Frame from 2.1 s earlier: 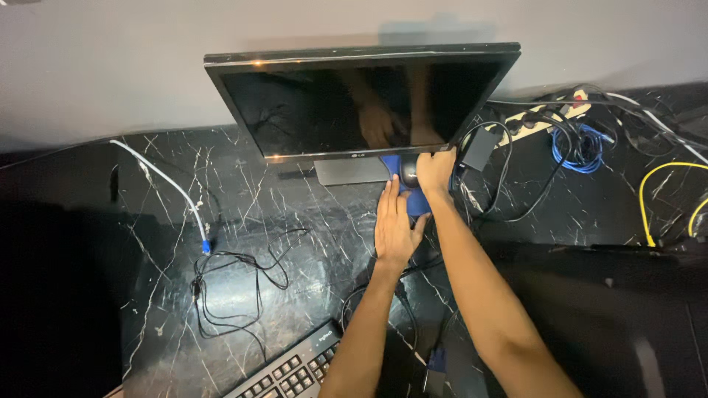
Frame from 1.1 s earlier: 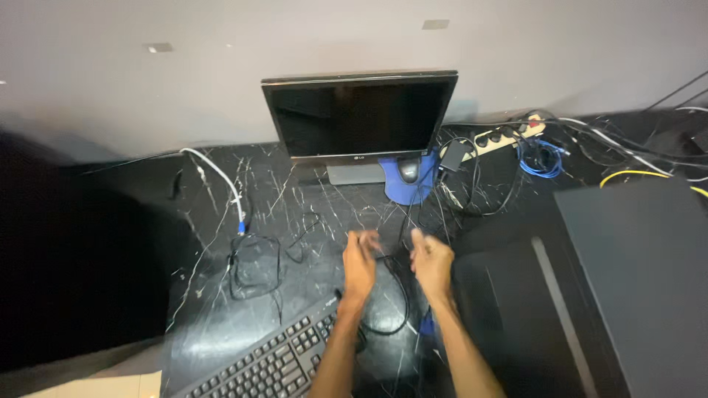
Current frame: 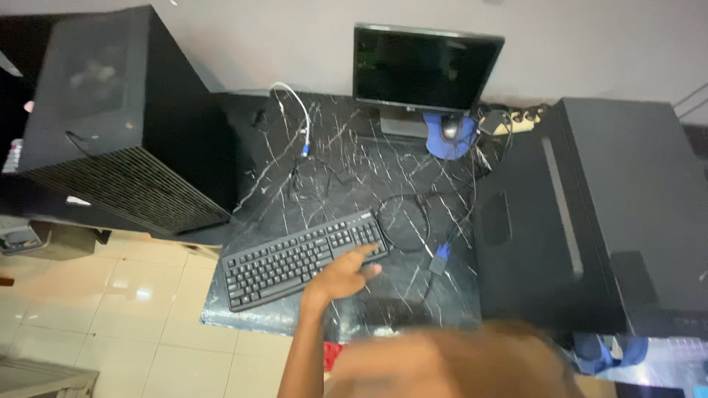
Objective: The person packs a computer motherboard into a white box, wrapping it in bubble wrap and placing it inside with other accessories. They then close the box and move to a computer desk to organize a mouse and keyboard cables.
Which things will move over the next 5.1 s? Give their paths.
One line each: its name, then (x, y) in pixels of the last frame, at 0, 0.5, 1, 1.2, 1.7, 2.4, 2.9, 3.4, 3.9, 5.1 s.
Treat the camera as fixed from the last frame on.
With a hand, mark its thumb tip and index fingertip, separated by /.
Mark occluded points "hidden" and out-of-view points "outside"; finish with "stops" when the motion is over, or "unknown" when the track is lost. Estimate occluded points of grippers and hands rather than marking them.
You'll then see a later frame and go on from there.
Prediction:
thin black keyboard cable: (313, 180) (313, 180) (313, 180) (313, 180) (313, 180) (337, 206) (377, 164) (353, 198) (350, 177) (351, 200)
left hand: (379, 271)/(379, 249) (383, 269)/(386, 244) (379, 259)/(379, 238) (374, 259)/(372, 239) (353, 264)/(328, 223) (355, 208)/(360, 210) (358, 288)/(351, 298) (354, 193)/(319, 171) (252, 206)/(255, 200) (373, 223)/(377, 226)

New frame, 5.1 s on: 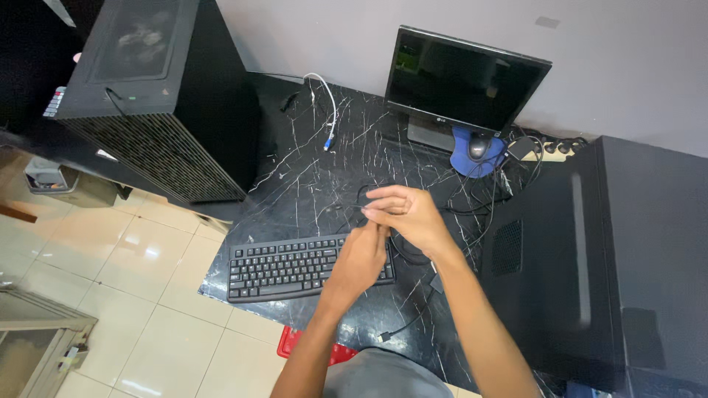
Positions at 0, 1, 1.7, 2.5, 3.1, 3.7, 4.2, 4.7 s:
thin black keyboard cable: (366, 206) (363, 213) (373, 239) (354, 244) (362, 265) (357, 253) (350, 250) (350, 257)
left hand: (383, 233)/(387, 237) (344, 197)/(363, 216) (385, 228)/(399, 252) (350, 225)/(367, 249) (372, 233)/(367, 267) (361, 228)/(361, 260) (325, 222)/(344, 246) (336, 220)/(345, 256)
right hand: (367, 221)/(369, 199) (359, 234)/(358, 233) (377, 264)/(396, 258) (353, 264)/(357, 271) (370, 280)/(380, 274) (372, 257)/(369, 261) (355, 275)/(359, 283) (363, 280)/(361, 277)

